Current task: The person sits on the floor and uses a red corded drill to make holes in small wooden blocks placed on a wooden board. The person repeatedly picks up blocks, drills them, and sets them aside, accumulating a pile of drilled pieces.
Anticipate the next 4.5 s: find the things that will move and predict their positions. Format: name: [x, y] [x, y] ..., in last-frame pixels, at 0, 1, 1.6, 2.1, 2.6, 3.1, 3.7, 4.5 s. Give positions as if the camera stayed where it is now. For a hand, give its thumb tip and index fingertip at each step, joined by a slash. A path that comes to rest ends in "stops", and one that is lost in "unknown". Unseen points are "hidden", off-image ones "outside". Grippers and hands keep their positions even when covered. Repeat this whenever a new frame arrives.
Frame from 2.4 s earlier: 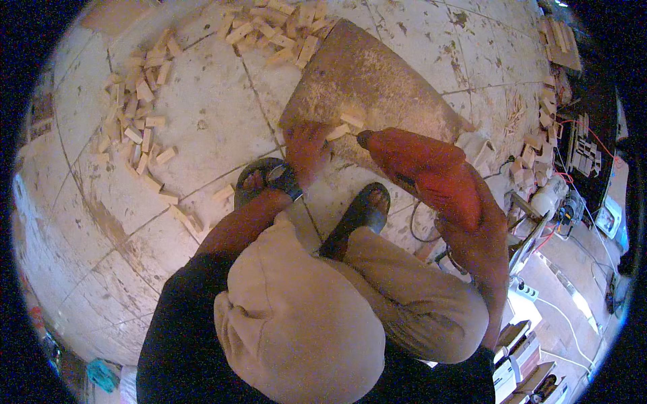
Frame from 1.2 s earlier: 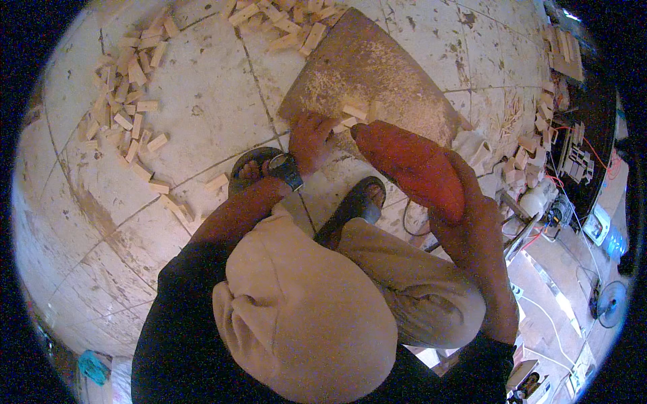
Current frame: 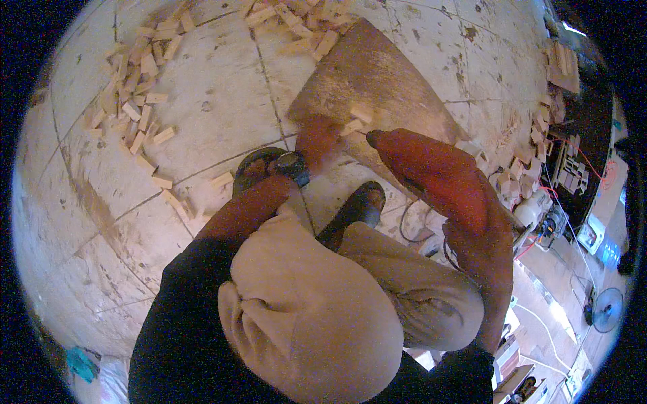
red corded drill: [435, 172] [432, 165] [434, 166] [430, 158] [425, 148] [418, 151] [459, 161] [445, 173]
left hand: [343, 141]/[340, 130] [342, 133]/[338, 127] [342, 135]/[339, 128] [341, 140]/[338, 128] [343, 142]/[342, 129] [342, 138]/[340, 128] [334, 128]/[333, 124] [344, 127]/[348, 114]
right hand: [451, 229]/[465, 175] [446, 224]/[467, 169] [447, 223]/[467, 168] [453, 214]/[466, 157] [445, 200]/[460, 132] [438, 201]/[447, 146] [464, 211]/[487, 170] [454, 225]/[473, 178]

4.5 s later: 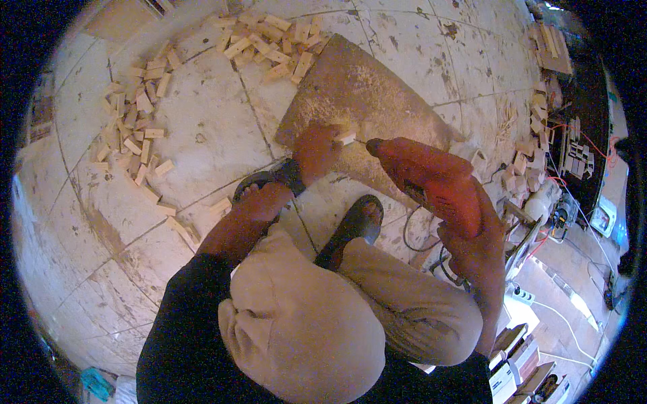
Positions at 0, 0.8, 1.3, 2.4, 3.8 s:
red corded drill: [433, 178] [417, 171] [418, 166] [401, 166] [424, 169]
right hand: [447, 230]/[463, 179] [433, 223]/[454, 164] [434, 216]/[448, 162] [424, 219]/[435, 157] [442, 223]/[457, 168]

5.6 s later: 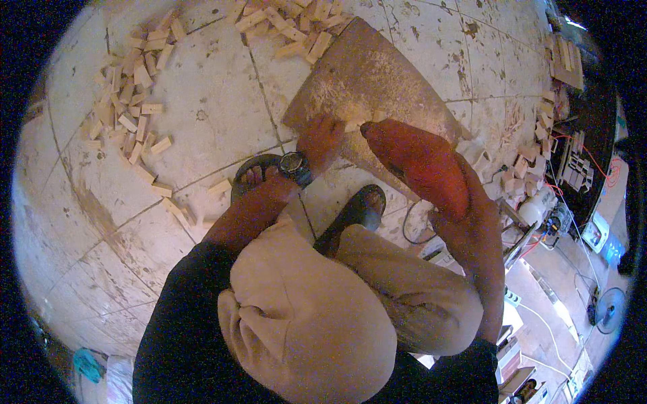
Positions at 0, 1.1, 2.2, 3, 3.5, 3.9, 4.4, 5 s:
red corded drill: [421, 162] [464, 182] [431, 168] [423, 162] [418, 161] [415, 160] [423, 162] [438, 169]
left hand: [340, 136]/[340, 124] [367, 114]/[368, 100] [343, 135]/[342, 121] [343, 138]/[344, 124] [344, 134]/[344, 125] stops
right hand: [438, 217]/[451, 156] [465, 234]/[490, 193] [441, 221]/[470, 164] [440, 214]/[456, 151] [435, 206]/[454, 146] [429, 211]/[444, 147] [438, 215]/[457, 152] [444, 226]/[472, 172]

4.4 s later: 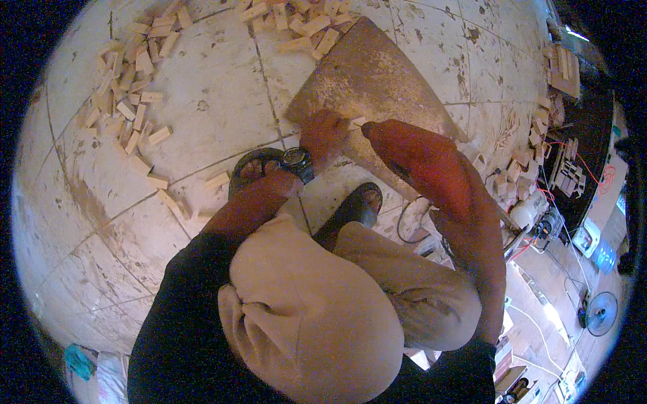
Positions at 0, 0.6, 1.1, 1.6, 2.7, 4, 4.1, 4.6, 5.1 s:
red corded drill: [425, 162] [438, 169] [432, 168] [432, 159] [424, 158] [445, 170] stops
left hand: [346, 134]/[343, 126] [348, 130]/[345, 122] [346, 135]/[344, 124] [344, 135]/[344, 124] [342, 132]/[340, 125] [168, 111]/[163, 87] [171, 107]/[169, 93] [180, 132]/[149, 97] [268, 140]/[264, 110]
right hand: [437, 214]/[458, 153] [443, 225]/[470, 173] [445, 222]/[464, 170] [445, 214]/[464, 150] [437, 211]/[455, 152] [422, 169]/[404, 144] [421, 177]/[401, 150] [416, 182]/[410, 145] [448, 228]/[466, 182]

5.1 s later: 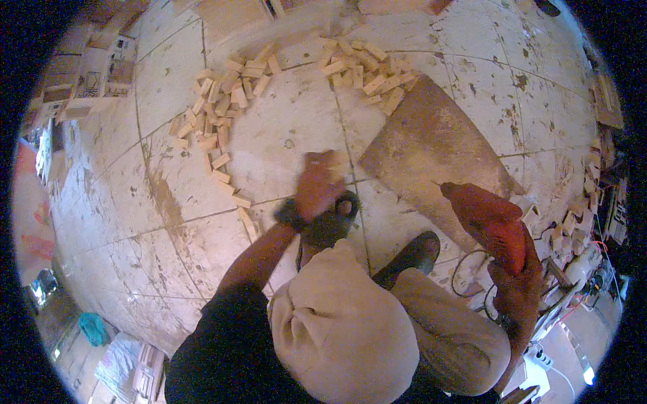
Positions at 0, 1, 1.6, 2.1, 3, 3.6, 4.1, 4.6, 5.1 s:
red corded drill: [489, 218] [484, 228] [480, 223] [481, 222] [483, 220] [480, 213] [468, 213] [490, 221] [482, 215]
left hand: [342, 183]/[341, 155] [399, 185]/[400, 169] [405, 192]/[406, 176] [406, 192]/[406, 178] [406, 192]/[407, 177] [408, 196]/[404, 183] [408, 196]/[405, 181] [406, 184]/[404, 171] [406, 183]/[404, 174]
right hand: [493, 270]/[512, 228] [487, 275]/[508, 235] [485, 270]/[507, 224] [485, 272]/[509, 225] [484, 271]/[510, 221] [482, 259]/[503, 206] [482, 257]/[498, 206] [488, 272]/[514, 228] [486, 266]/[511, 218]

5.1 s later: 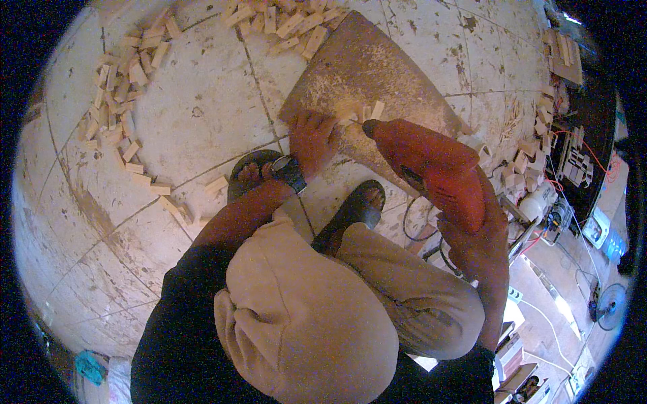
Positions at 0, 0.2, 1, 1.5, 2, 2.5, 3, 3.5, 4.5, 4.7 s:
red corded drill: [433, 164] [433, 164] [415, 148] [469, 160] [459, 170] [453, 179] [429, 168] [424, 167] [411, 171] [406, 169]
small wooden block: [347, 119] [347, 120] [346, 122] [348, 121] [320, 56] hidden hidden hidden hidden hidden
small wooden block: [366, 113] [366, 113] [366, 113] [366, 113] [366, 113] [365, 119] [343, 122] stops
left hand: [339, 130]/[335, 120] [339, 131]/[334, 122] [343, 131]/[335, 125] [342, 134]/[335, 122] [325, 81]/[319, 70] [349, 123]/[354, 113] [335, 133]/[334, 115] [338, 134]/[336, 118] [332, 135]/[335, 120] [333, 135]/[336, 119]
right hand: [443, 222]/[467, 166] [445, 220]/[463, 163] [430, 196]/[440, 136] [466, 217]/[486, 173] [461, 221]/[481, 179] [452, 232]/[479, 186] [442, 223]/[462, 167] [439, 224]/[456, 170] [435, 218]/[444, 157] [433, 216]/[438, 157]

